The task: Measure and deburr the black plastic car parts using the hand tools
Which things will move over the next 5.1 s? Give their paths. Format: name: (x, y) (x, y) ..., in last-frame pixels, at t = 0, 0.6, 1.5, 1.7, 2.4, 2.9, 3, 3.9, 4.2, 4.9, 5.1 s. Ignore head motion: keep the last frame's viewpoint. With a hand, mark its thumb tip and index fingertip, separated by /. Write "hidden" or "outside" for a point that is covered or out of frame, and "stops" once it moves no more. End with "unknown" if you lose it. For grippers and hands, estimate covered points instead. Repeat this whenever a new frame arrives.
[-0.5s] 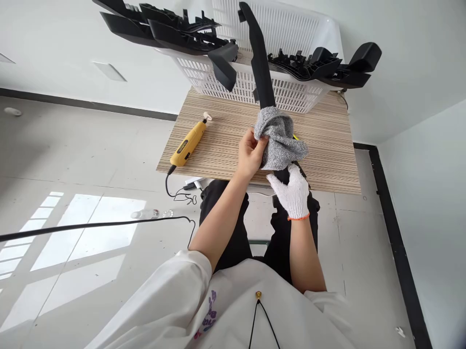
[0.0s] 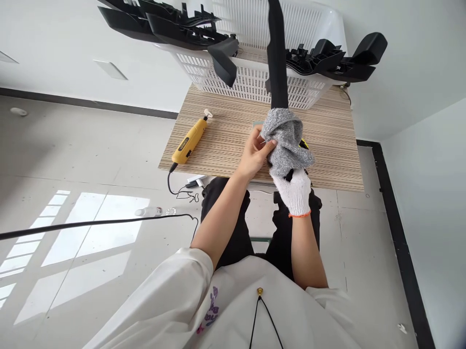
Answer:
long black plastic car part: (280, 97) (273, 97) (275, 99) (275, 99) (275, 100) (277, 100) (277, 100) (270, 97) stops
left hand: (276, 140)/(273, 132) (272, 137)/(269, 133) (273, 138)/(272, 133) (273, 138)/(272, 133) (272, 138)/(270, 134) (273, 139)/(265, 139) (273, 139)/(264, 139) (270, 135)/(269, 147) (269, 136)/(272, 140) (268, 138)/(270, 148) (270, 137)/(270, 148)

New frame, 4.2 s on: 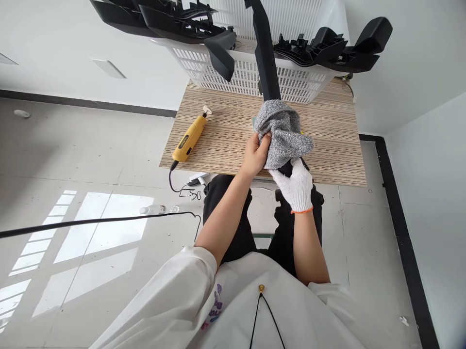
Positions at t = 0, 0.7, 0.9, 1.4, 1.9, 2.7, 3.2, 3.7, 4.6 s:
long black plastic car part: (271, 91) (269, 92) (270, 91) (270, 91) (268, 92) (282, 94) (274, 104) (277, 102) (281, 101)
gray cloth: (282, 134) (282, 135) (282, 135) (282, 134) (281, 137) (234, 128) stops
black caliper: hidden hidden hidden hidden hidden hidden (296, 149) (293, 151) (332, 118)
left hand: (270, 131)/(272, 136) (269, 133)/(271, 143) (270, 132)/(271, 144) (270, 130)/(270, 144) (268, 130)/(263, 146) (282, 147)/(278, 134) (275, 146)/(274, 149) (277, 147)/(272, 152) (265, 142)/(275, 150)
right hand: (269, 167)/(283, 157) (269, 167)/(282, 157) (268, 168)/(281, 157) (269, 167)/(282, 156) (269, 168)/(282, 158) (272, 164)/(283, 161) (276, 167)/(275, 171) (300, 167)/(303, 170) (329, 159)/(322, 163)

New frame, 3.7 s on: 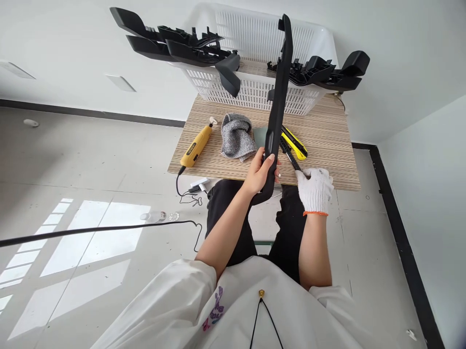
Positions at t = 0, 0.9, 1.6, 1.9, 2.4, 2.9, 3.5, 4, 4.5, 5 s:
long black plastic car part: (277, 114) (280, 114) (273, 126) (285, 126) (281, 124) stops
black caliper: (291, 157) (324, 128) (316, 128) (317, 124) (296, 133) (292, 129) (297, 127) (300, 129) stops
left hand: (276, 153)/(272, 158) (266, 149)/(275, 156) (286, 166)/(271, 158) (278, 157)/(276, 157) stops
right hand: (298, 172)/(300, 175) (324, 164)/(318, 168) (289, 180)/(300, 159) (303, 154)/(297, 152) (291, 162)/(294, 146) (287, 138)/(290, 150) (293, 139)/(295, 149) (294, 143)/(294, 145) (292, 145)/(295, 143) (294, 145)/(305, 135)

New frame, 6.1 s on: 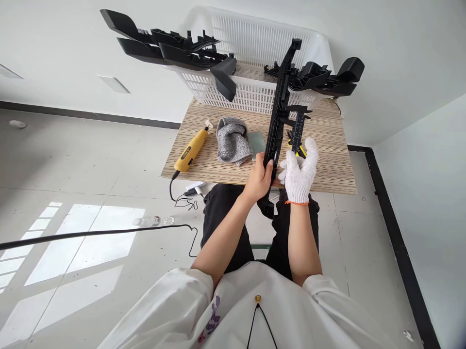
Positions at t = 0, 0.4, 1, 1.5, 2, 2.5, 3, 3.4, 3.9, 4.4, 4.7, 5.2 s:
long black plastic car part: (277, 126) (280, 127) (271, 129) (267, 127) (268, 129) (268, 129) (268, 128) (268, 128) (268, 126) (266, 124) (268, 124) (273, 134)
black caliper: (297, 134) (299, 135) (291, 173) (284, 183) (282, 184) (281, 184) (282, 185) (282, 185) (280, 184) (279, 183) (281, 183) (329, 167)
left hand: (275, 159)/(271, 160) (275, 161)/(272, 161) (270, 154)/(268, 153) (268, 154)/(266, 149) (268, 154)/(266, 149) (268, 154)/(265, 148) (268, 154)/(265, 147) (268, 154)/(265, 146) (268, 153)/(265, 144) (267, 153)/(263, 145) (268, 153)/(265, 145) (273, 163)/(270, 148)
right hand: (288, 150)/(304, 141) (290, 150)/(301, 145) (283, 186)/(296, 182) (278, 197)/(289, 192) (277, 196)/(285, 203) (275, 196)/(283, 198) (275, 198)/(282, 197) (276, 198)/(280, 197) (272, 201)/(278, 198) (276, 201)/(279, 197) (276, 202)/(280, 197) (315, 185)/(320, 177)

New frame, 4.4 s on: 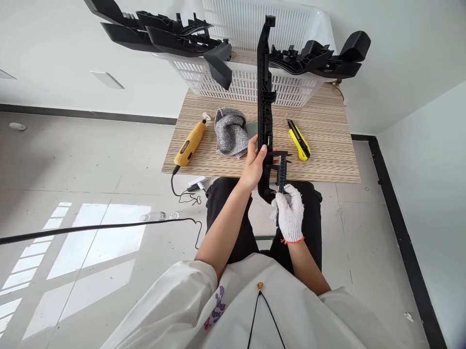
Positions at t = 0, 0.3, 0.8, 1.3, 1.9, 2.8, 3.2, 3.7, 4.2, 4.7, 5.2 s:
long black plastic car part: (265, 111) (266, 111) (273, 122) outside (180, 22) stops
long black plastic car part: (322, 56) (322, 56) (322, 56) (322, 56) (322, 56) (334, 58) hidden (349, 88) (300, 145) (274, 147) (275, 145)
black caliper: (281, 174) (282, 174) (331, 156) (319, 155) (315, 155) (315, 154) (317, 152) (315, 151) (313, 150) stops
left hand: (267, 143)/(263, 135) (268, 143)/(264, 136) (274, 154)/(271, 138) (227, 107)/(237, 56) (213, 46)/(205, 25) (362, 59)/(365, 49) outside (285, 234)/(299, 241) (284, 212)/(283, 202) (274, 204)/(269, 204) (273, 206)/(270, 204)
right hand: (278, 192)/(281, 189) (278, 194)/(282, 189) (318, 175)/(322, 167) (326, 158)/(322, 152) (323, 163)/(315, 157) (324, 164)/(315, 157) (309, 171)/(316, 156) unknown

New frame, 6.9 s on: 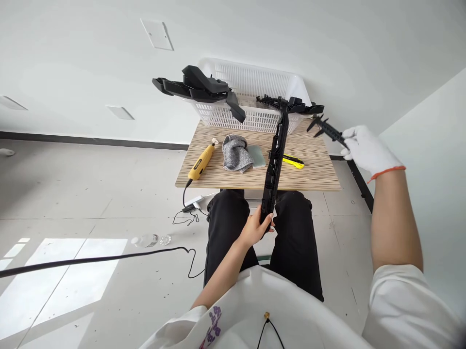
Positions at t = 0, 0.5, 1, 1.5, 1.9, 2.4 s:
black caliper: (331, 132) (307, 107) (303, 114) (303, 114) (304, 108) (308, 111)
right hand: (348, 141)/(343, 137) (324, 114)/(322, 112) (310, 122)/(330, 119) (313, 123)/(328, 124) (321, 118)/(332, 117) (322, 119)/(333, 119)

